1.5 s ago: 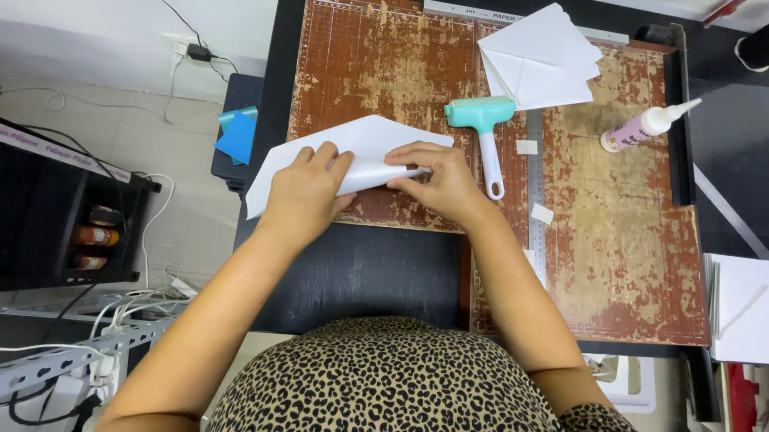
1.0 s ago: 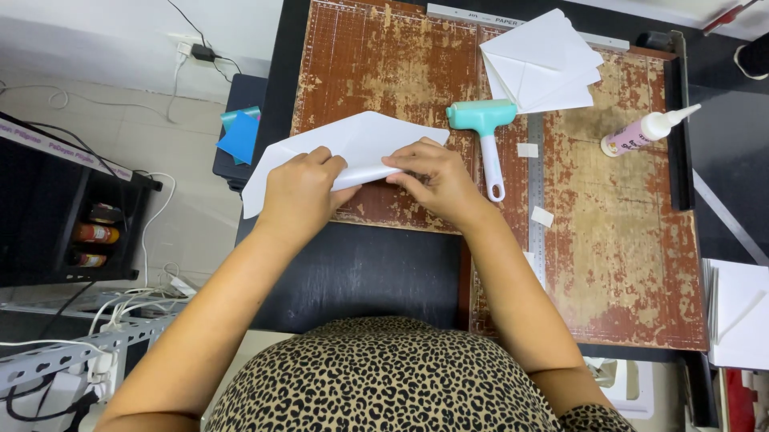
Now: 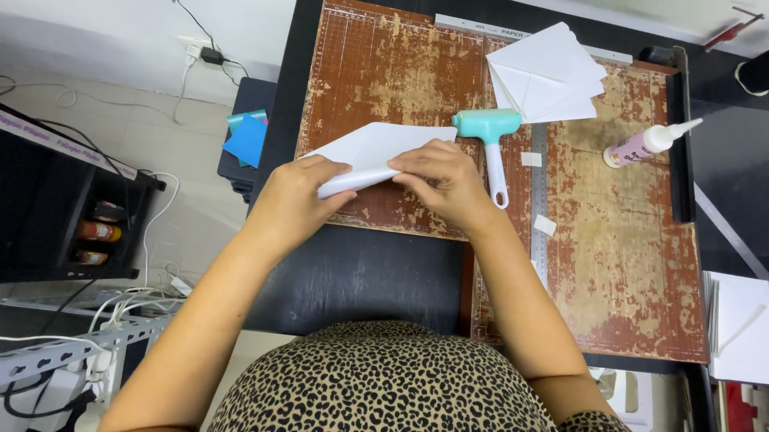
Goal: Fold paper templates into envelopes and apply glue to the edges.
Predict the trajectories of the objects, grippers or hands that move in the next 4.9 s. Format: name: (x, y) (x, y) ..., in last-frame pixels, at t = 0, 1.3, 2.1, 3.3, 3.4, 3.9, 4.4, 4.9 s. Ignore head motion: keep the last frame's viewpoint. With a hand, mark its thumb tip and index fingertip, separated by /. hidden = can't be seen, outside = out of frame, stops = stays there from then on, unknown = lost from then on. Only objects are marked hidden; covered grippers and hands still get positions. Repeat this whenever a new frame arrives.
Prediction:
white paper envelope template: (364, 157) (369, 158) (310, 149) (321, 140) stops
cream bone folder: hidden (484, 219) (466, 199) (394, 158) (395, 146) (392, 143) (392, 192) (430, 203)
left hand: (346, 192)/(352, 170) (359, 187)/(359, 186) (344, 197)/(345, 192) (383, 166)/(375, 129) (382, 166)/(376, 129) (384, 166)/(375, 128) (374, 161)/(378, 128) (378, 189)/(374, 166)
right hand: (393, 173)/(388, 167) (373, 180)/(370, 180) (447, 179)/(449, 173) (393, 169)/(388, 148) (393, 158)/(389, 136) (390, 157)/(386, 134) (393, 206)/(385, 183) (435, 222)/(427, 201)

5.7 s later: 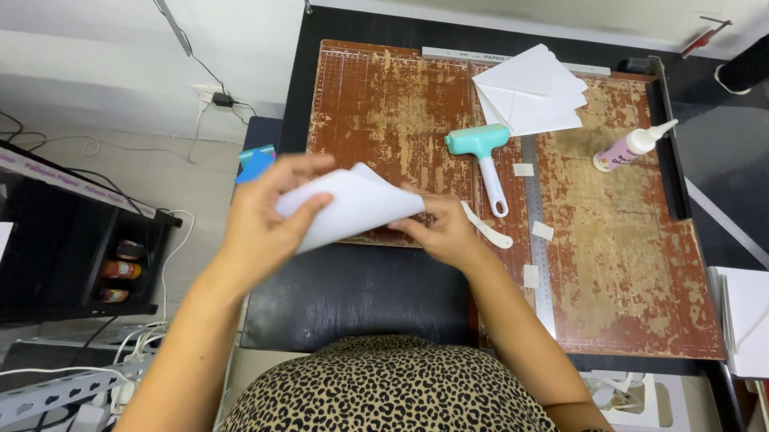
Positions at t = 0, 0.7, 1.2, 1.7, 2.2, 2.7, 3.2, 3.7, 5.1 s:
white paper envelope template: (346, 206) (359, 252) (374, 257) (382, 261) (390, 252) (379, 239) (367, 243) (368, 274) (366, 238)
left hand: (331, 195)/(334, 161) (389, 264)/(395, 192) (387, 253)/(382, 236) (389, 253)/(387, 245) (383, 246)/(394, 219) (352, 218)/(339, 179) (367, 219)/(363, 208) (364, 217)/(359, 197) (328, 208)/(319, 197)
right hand: (391, 226)/(388, 209) (407, 245)/(404, 228) (412, 242)/(432, 239) (409, 253)/(408, 234) (428, 223)/(431, 218) (435, 217)/(446, 203) (372, 217)/(369, 198) (369, 216)/(363, 208) (426, 214)/(431, 192)

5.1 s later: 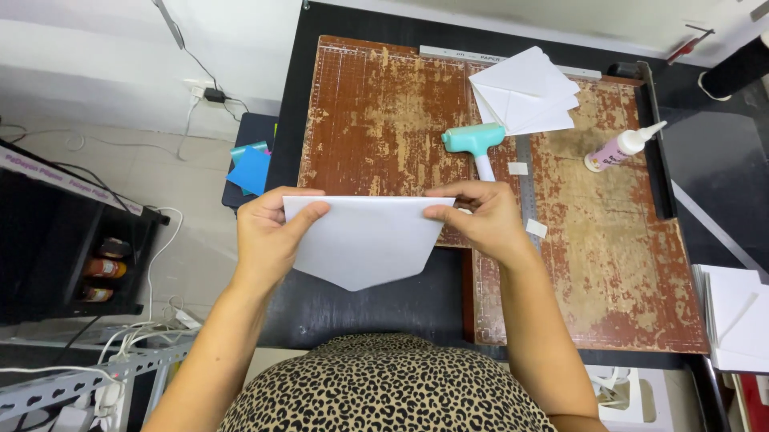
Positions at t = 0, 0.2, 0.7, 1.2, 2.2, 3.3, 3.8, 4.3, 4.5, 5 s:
white paper envelope template: (364, 235) (365, 235) (367, 176) (329, 172) (336, 171) stops
cream bone folder: (481, 224) (481, 224) (481, 224) (481, 224) (481, 224) (469, 212) (410, 161) (400, 131) (402, 151) (410, 215)
left hand: (326, 205)/(317, 194) (328, 204)/(320, 195) (343, 191)/(339, 192) (383, 209)/(380, 206) (410, 184)/(395, 146) (405, 177)/(396, 147) (403, 179)/(393, 147) (401, 179)/(391, 145) (392, 174)/(390, 145) (387, 172)/(389, 143)
right hand: (424, 211)/(429, 189) (427, 203)/(432, 187) (433, 165)/(432, 166) (400, 168)/(391, 152) (384, 178)/(380, 154) (477, 237)/(473, 218) (414, 188)/(409, 162) (402, 146)/(401, 128) (404, 171)/(402, 150) (414, 243)/(408, 217)

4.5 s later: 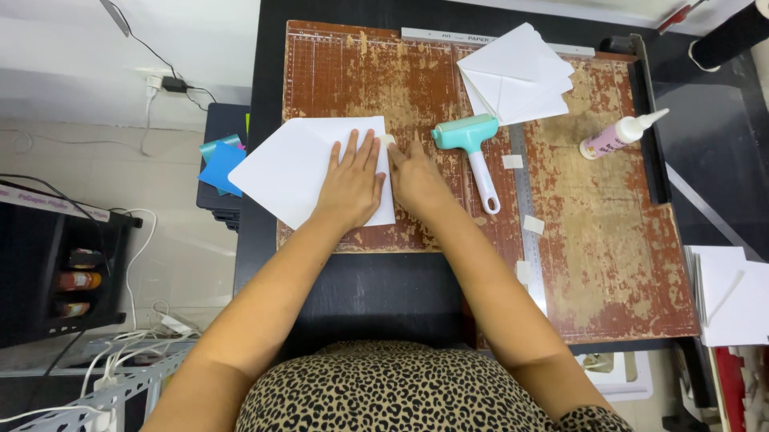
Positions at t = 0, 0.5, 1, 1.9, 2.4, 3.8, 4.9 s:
white paper envelope template: (318, 172) (318, 168) (329, 168) (341, 217) (366, 279) (381, 320) (392, 293)
cream bone folder: (394, 154) (407, 223) (450, 215) stops
left hand: (383, 175)/(378, 142) (378, 173)/(378, 140) (279, 154)/(243, 123) (379, 263)/(371, 174) (387, 302)/(379, 219) (401, 317)/(390, 307) (383, 263)/(374, 238)
right hand: (395, 169)/(391, 145) (411, 248)/(402, 219) (454, 240)/(445, 210) (388, 245)/(384, 237) (396, 282)/(395, 278) (418, 295)/(419, 285) (385, 262)/(384, 243)

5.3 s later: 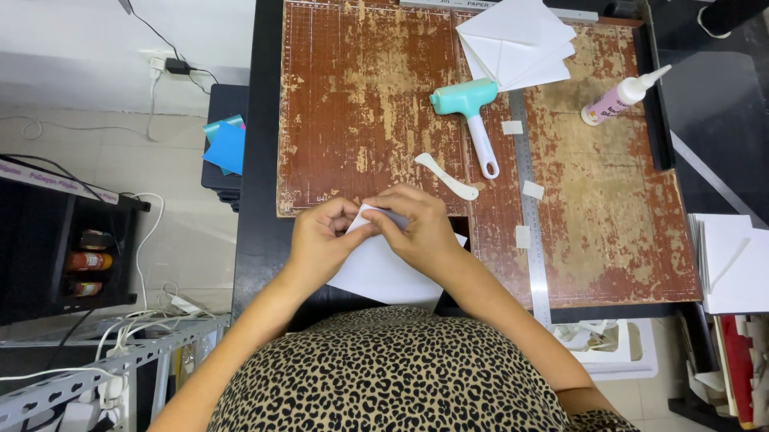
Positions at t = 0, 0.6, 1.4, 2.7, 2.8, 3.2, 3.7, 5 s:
white paper envelope template: (390, 258) (397, 259) (383, 257) (338, 145) (346, 139) (350, 146) (351, 144) (345, 152)
cream bone folder: (446, 178) (446, 178) (446, 178) (446, 178) (446, 178) (446, 178) (446, 178) (398, 172)
left hand: (377, 223)/(367, 214) (386, 231)/(363, 241) (371, 222)/(366, 213) (351, 181)/(361, 171) (361, 181)/(369, 167) (393, 147)/(397, 117) (391, 135)/(400, 107) (387, 142)/(382, 105)
right hand: (365, 210)/(363, 203) (376, 217)/(366, 215) (403, 240)/(402, 240) (387, 161)/(381, 134) (377, 167)/(365, 142) (381, 173)/(371, 154) (375, 192)/(368, 165) (398, 182)/(396, 153)

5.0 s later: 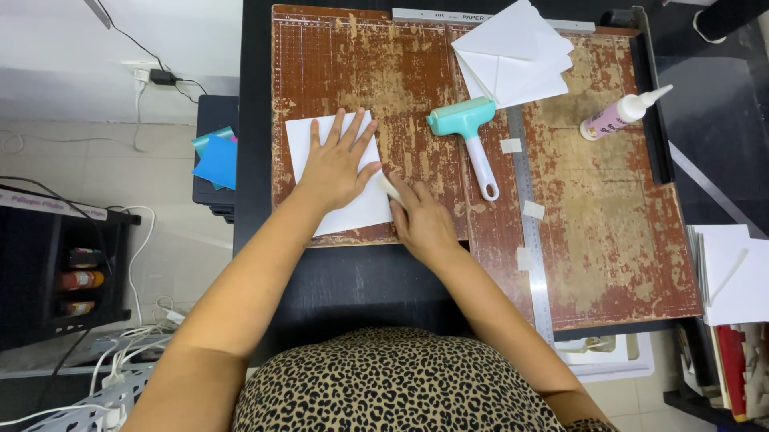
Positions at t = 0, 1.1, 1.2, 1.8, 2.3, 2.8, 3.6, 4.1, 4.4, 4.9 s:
cream bone folder: (394, 194) (379, 149) (382, 156) (395, 196) (391, 185) (390, 188) (402, 229) (407, 227) (389, 171) (393, 157)
left hand: (382, 163)/(375, 124) (381, 164)/(364, 121) (382, 165)/(365, 122) (381, 163)/(365, 122) (367, 169)/(369, 147) (384, 204)/(371, 146) (367, 182)/(371, 144) (368, 181)/(364, 142) (369, 182)/(363, 141) (355, 159)/(307, 119)
right hand: (395, 204)/(391, 174) (394, 167)/(381, 135) (395, 179)/(383, 143) (409, 218)/(393, 188) (380, 203)/(385, 167) (393, 202)/(381, 178) (407, 242)/(394, 218) (410, 242)/(399, 223) (390, 182)/(381, 159) (394, 167)/(388, 133)

